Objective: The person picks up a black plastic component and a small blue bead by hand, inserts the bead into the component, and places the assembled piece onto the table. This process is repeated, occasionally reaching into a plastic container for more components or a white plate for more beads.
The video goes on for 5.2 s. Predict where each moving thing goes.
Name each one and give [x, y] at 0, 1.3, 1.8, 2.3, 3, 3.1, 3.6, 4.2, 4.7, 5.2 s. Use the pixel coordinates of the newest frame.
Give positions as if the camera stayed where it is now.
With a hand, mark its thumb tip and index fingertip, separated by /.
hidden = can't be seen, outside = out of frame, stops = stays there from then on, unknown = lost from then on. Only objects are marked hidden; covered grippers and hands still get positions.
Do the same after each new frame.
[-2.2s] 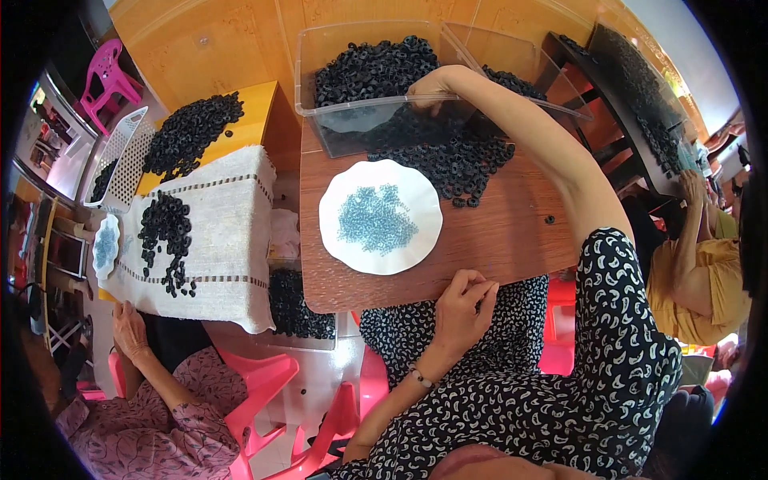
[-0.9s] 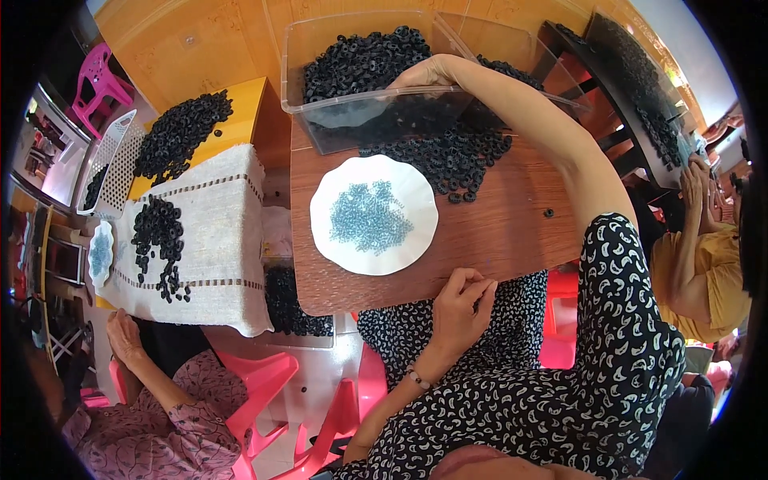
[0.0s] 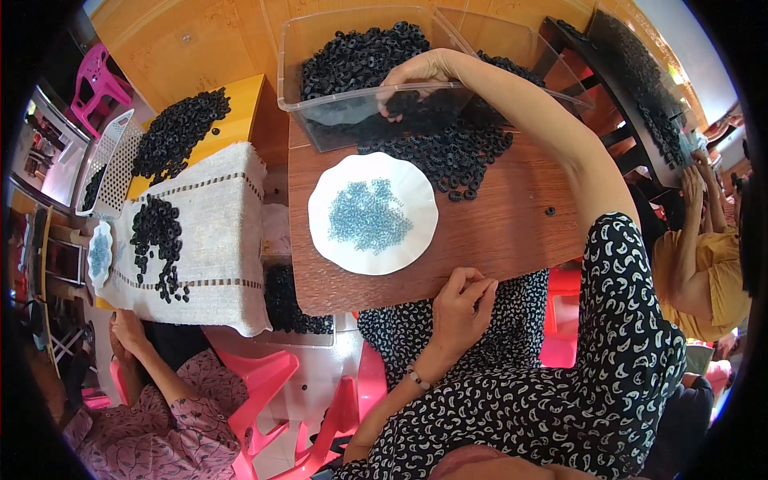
small handful of black plastic rings: [402, 104] [397, 102] [406, 92] [406, 67] [495, 205] stops
right hand: [376, 100]/[385, 117] [377, 99]/[373, 112] [373, 95]/[382, 111] [381, 54]/[395, 68] [483, 204]/[486, 196] [482, 207]/[482, 195] [529, 172]/[496, 166] [540, 152]/[500, 171] [458, 56]/[442, 71] [423, 89]/[419, 93]

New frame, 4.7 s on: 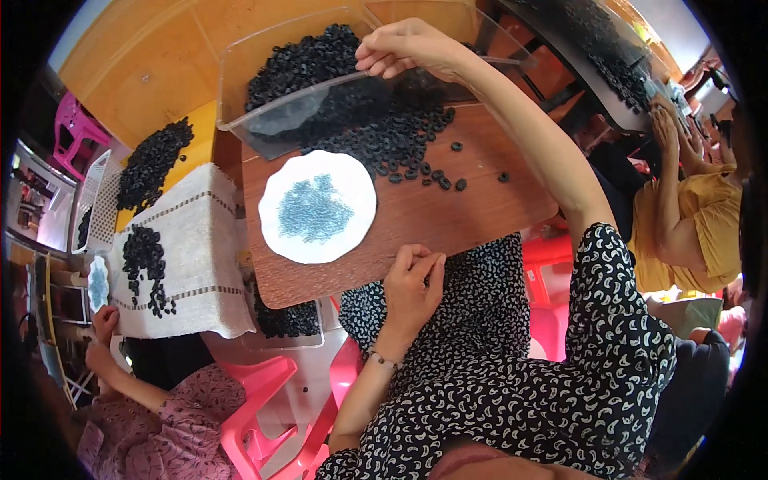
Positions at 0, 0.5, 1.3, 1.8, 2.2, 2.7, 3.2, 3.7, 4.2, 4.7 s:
large handful of black plastic rings: hidden hidden hidden hidden hidden hidden [317, 104] [315, 111] [324, 100] [318, 66]
left hand: [441, 260]/[438, 256] [426, 255]/[426, 249] [323, 92]/[324, 106] [318, 102]/[314, 118] [320, 90]/[325, 108] [332, 90]/[340, 109] [313, 90]/[309, 104] [311, 95]/[323, 105] [313, 84]/[334, 88] [299, 48]/[314, 53]
right hand: [366, 42]/[360, 59] [360, 81]/[358, 86] [364, 114]/[359, 109] [363, 117]/[360, 117] [363, 118]/[359, 118] [359, 123]/[360, 120] [344, 106]/[340, 98] [327, 101]/[328, 104] [321, 84]/[327, 84] [322, 45]/[309, 55]

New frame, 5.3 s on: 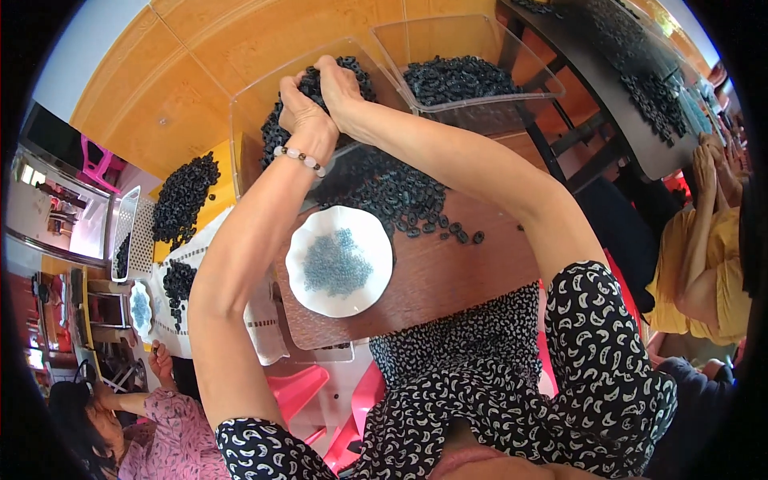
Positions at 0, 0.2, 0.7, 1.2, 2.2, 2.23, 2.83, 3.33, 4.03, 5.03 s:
large handful of black plastic rings: [313, 88] [317, 92] [416, 179] [436, 223] [427, 229] [425, 228] [435, 236] stops
left hand: [290, 80]/[302, 82] [300, 79]/[310, 78] [387, 159]/[397, 141] [415, 210]/[419, 193] [401, 217]/[407, 194] [400, 219]/[405, 195] [383, 237]/[400, 206] [396, 255]/[422, 244] [384, 301]/[411, 297] [426, 290]/[432, 287]
right hand: [319, 65]/[309, 83] [328, 65]/[316, 85] [423, 146]/[411, 163] [440, 199]/[438, 211] [431, 201]/[412, 195] [431, 200]/[411, 193] [452, 183]/[419, 164] [459, 174]/[419, 158] [488, 161]/[453, 170] [465, 239]/[466, 228]

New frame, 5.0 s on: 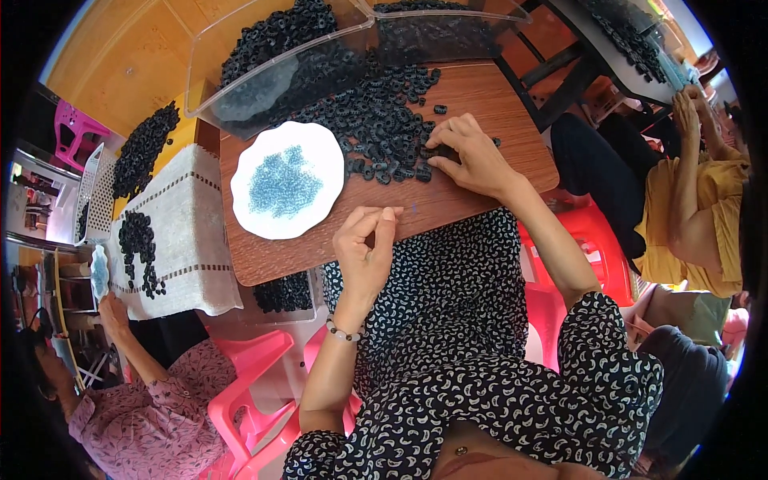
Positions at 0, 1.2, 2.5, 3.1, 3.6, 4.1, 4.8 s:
black plastic ring component: [430, 152] [394, 214] [338, 201] [333, 198] [355, 205] [367, 206] [367, 206]
small blue bead: hidden hidden [318, 162] [321, 157] [358, 197] [367, 196] hidden
left hand: [388, 211]/[397, 209] [399, 219]/[391, 191] [346, 203]/[336, 183] [337, 202]/[334, 182] [357, 206]/[354, 185] [370, 208]/[366, 188] [372, 210]/[366, 188]
right hand: [436, 161]/[437, 147] [399, 195]/[402, 220] [324, 163]/[325, 155] [325, 156]/[330, 153] [365, 193]/[369, 196] [372, 198]/[372, 189] [457, 159]/[457, 152]

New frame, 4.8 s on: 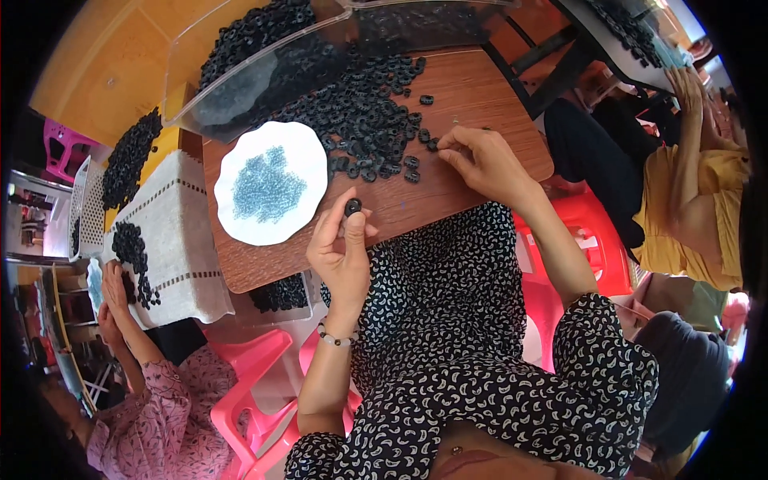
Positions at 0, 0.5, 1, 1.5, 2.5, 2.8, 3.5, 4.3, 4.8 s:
black plastic ring component: [353, 208] [358, 207] [358, 204] [356, 203] [373, 211] [375, 212] stops
left hand: [359, 211]/[351, 188] [364, 211]/[354, 188] [364, 211]/[358, 190] [363, 209]/[357, 189] [379, 216]/[375, 194] [379, 217]/[378, 194] [383, 218]/[383, 199] stops
right hand: [446, 153]/[446, 145] [427, 123]/[430, 123] [418, 123]/[424, 122] [409, 119]/[417, 115] [392, 201]/[385, 199] [391, 206]/[385, 201] [394, 208]/[392, 206] [394, 213]/[394, 211] [394, 217]/[396, 216]

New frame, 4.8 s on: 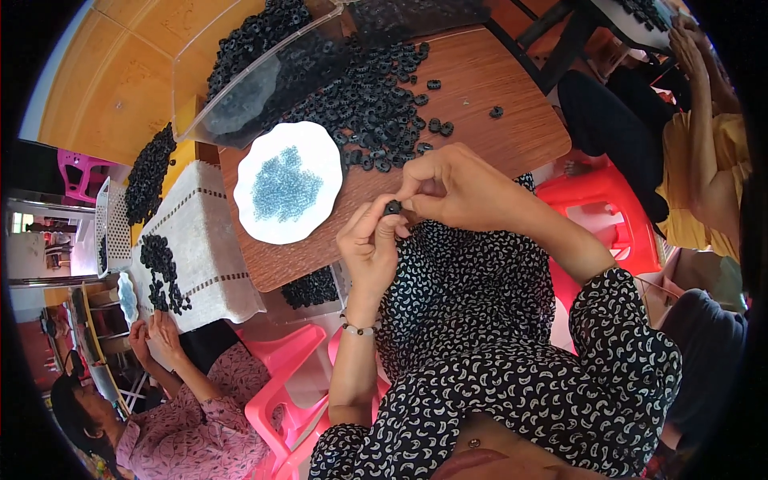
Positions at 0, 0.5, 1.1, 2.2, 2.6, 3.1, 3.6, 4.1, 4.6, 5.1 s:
black plastic ring component: [394, 208] [376, 200] [380, 198] [383, 201] [391, 204] [398, 209] [399, 206] [398, 210] [398, 215] [382, 207]
left hand: [401, 212]/[401, 194] [380, 205]/[379, 185] [384, 204]/[381, 183] [387, 204]/[387, 185] [395, 209]/[392, 188] [403, 211]/[401, 194] [405, 211]/[403, 189] [401, 212]/[399, 193] [402, 214]/[402, 197] [392, 210]/[382, 188]
right hand: [410, 206]/[413, 205] [392, 197]/[386, 192] [394, 196]/[384, 187] [404, 196]/[396, 191] [405, 199]/[409, 199] [409, 209]/[417, 205] [408, 197]/[413, 195] [409, 205]/[413, 205] [412, 214]/[419, 211] [397, 199]/[391, 194]

